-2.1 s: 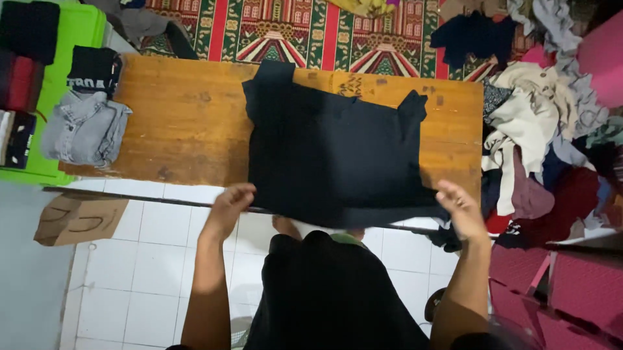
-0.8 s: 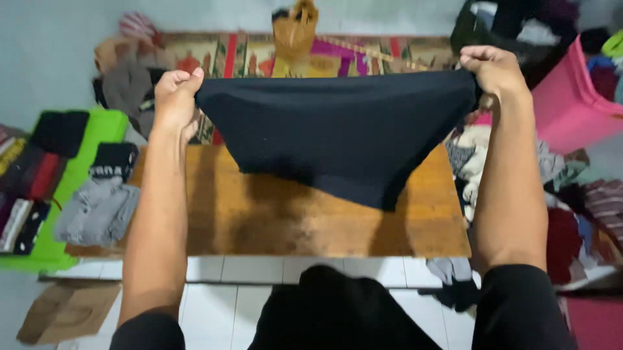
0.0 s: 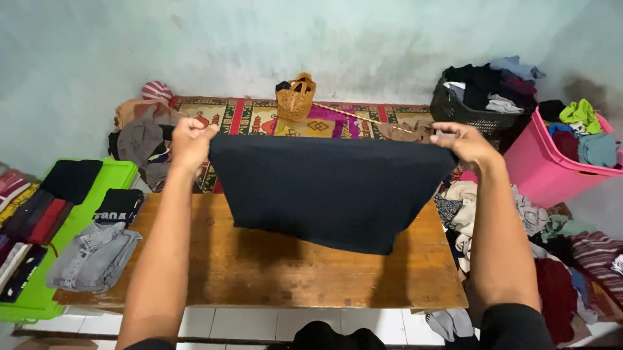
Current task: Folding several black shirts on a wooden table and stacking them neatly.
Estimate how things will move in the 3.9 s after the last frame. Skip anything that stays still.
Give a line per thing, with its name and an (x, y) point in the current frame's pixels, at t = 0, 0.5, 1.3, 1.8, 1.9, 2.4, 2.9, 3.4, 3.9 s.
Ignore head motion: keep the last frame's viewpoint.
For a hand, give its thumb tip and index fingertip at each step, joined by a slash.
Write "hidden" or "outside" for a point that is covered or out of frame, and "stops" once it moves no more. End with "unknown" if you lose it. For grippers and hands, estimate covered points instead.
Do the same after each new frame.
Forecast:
black long-sleeved shirt: (323, 190) (319, 175) (329, 225) (330, 249) (329, 245) (325, 229) (325, 223) (324, 190) (327, 173)
left hand: (216, 126)/(204, 124) (222, 98)/(217, 97) (218, 261)/(218, 258) (250, 330)/(248, 317) (252, 322)/(246, 306) (253, 275)/(241, 261) (227, 252)/(220, 240) (205, 172)/(197, 167) (196, 119)/(188, 112)
right hand: (433, 138)/(431, 125) (436, 102)/(433, 97) (436, 225)/(434, 222) (430, 297)/(425, 291) (426, 291)/(423, 280) (408, 261)/(412, 243) (425, 229)/(431, 211) (456, 147)/(457, 142) (468, 98)/(470, 96)

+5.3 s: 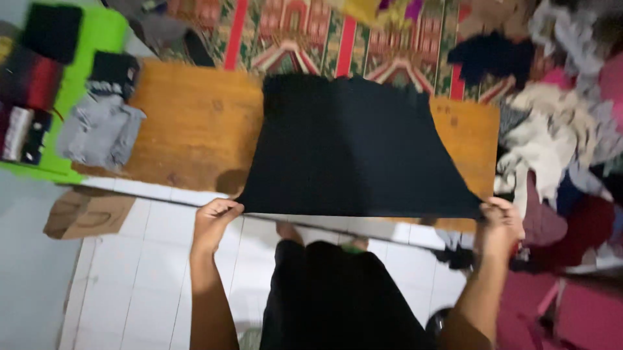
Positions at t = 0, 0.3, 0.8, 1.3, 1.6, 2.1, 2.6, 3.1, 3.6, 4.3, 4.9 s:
black long-sleeved shirt: (350, 151) (347, 172) (349, 171) (347, 154) (349, 154) (357, 108) (354, 73) (361, 49) (347, 152) (344, 194) (336, 178)
left hand: (237, 208)/(236, 206) (258, 255)/(255, 255) (251, 227)/(250, 218) (237, 175)/(229, 165) (225, 154)/(223, 147) (174, 53)/(164, 35) outside outside (221, 197)/(221, 193) (253, 270)/(251, 266) (233, 240)/(224, 238)
right hand: (485, 204)/(493, 199) (443, 249)/(445, 243) (459, 223)/(461, 213) (463, 177)/(469, 162) (502, 148)/(504, 143) (612, 57)/(616, 47) outside outside (507, 168)/(514, 167) (467, 255)/(465, 245) (519, 181)/(516, 179)

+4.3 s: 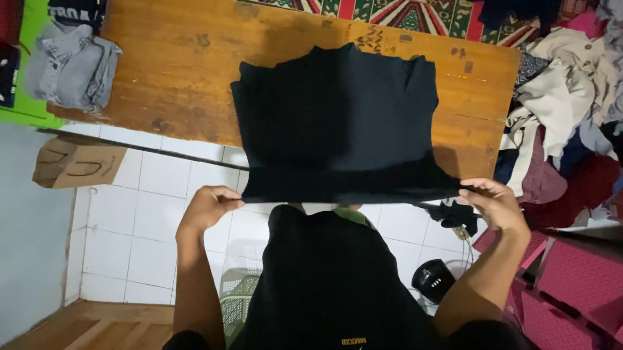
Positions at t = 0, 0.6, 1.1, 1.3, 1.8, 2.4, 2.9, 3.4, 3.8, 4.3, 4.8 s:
black long-sleeved shirt: (339, 128) (328, 100) (421, 68) (464, 62) (440, 94) (296, 88) (258, 77) (274, 81) (273, 83) (283, 82) (290, 83)
left hand: (243, 207)/(241, 203) (214, 166)/(204, 164) (291, 159)/(272, 161) (333, 189)/(317, 188) (328, 205)/(304, 200) (231, 158)/(234, 164) (179, 147)/(184, 152) (175, 146)/(174, 151) (228, 133)/(211, 114) (273, 173)/(270, 145) (319, 150)/(312, 147)
right hand: (464, 192)/(463, 182) (532, 106)/(530, 104) outside outside outside outside outside (348, 156)/(361, 148) (341, 167)/(355, 164) (335, 179)/(341, 175) (343, 174)/(353, 165)

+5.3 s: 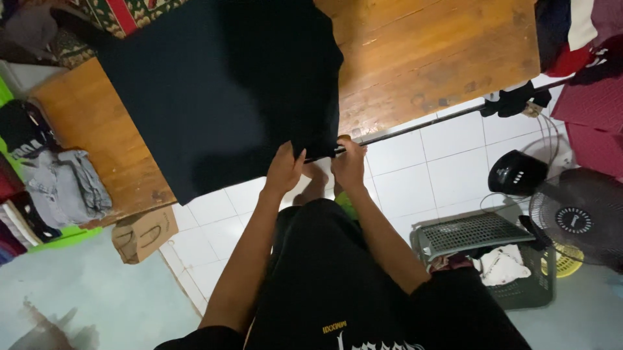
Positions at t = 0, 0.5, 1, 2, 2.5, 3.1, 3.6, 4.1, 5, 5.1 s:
black long-sleeved shirt: (234, 97) (226, 108) (218, 110) (223, 106) (221, 123) (188, 105) (191, 89) (191, 84) (204, 70) (203, 67)
left hand: (301, 149)/(296, 144) (301, 160)/(296, 148) (309, 187)/(313, 168) (182, 195)/(190, 194) (175, 219)/(181, 217) (127, 185)/(139, 177) (119, 149)/(132, 142) (164, 145)/(153, 135) (183, 141)/(154, 140) (180, 140)/(154, 141)
right hand: (337, 157)/(339, 143) (340, 183)/(342, 181) (325, 202)/(323, 187) (312, 171)/(311, 168) (324, 194)/(325, 193) (299, 125)/(301, 126) (277, 62)/(282, 63) (275, 117)/(288, 107) (315, 91)/(328, 79) (318, 80)/(327, 76)

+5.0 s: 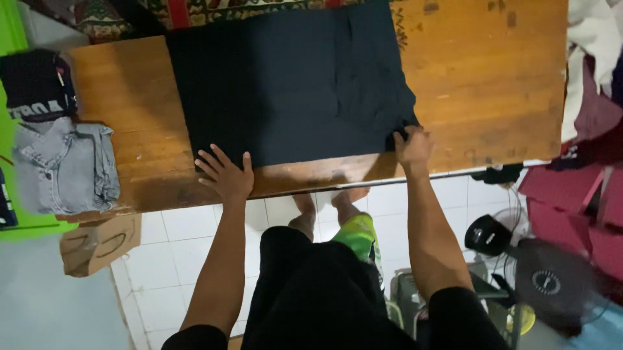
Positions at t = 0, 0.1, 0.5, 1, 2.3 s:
black long-sleeved shirt: (292, 89) (293, 87) (290, 84) (305, 110) (292, 107)
left hand: (246, 154)/(211, 146) (241, 152)/(208, 146) (211, 155)/(190, 166) (221, 178)/(212, 184) (222, 152)/(218, 127)
right hand: (391, 135)/(408, 128) (400, 127)/(410, 125) (394, 130)/(400, 133) (405, 161)/(415, 161) (375, 123)/(380, 102)

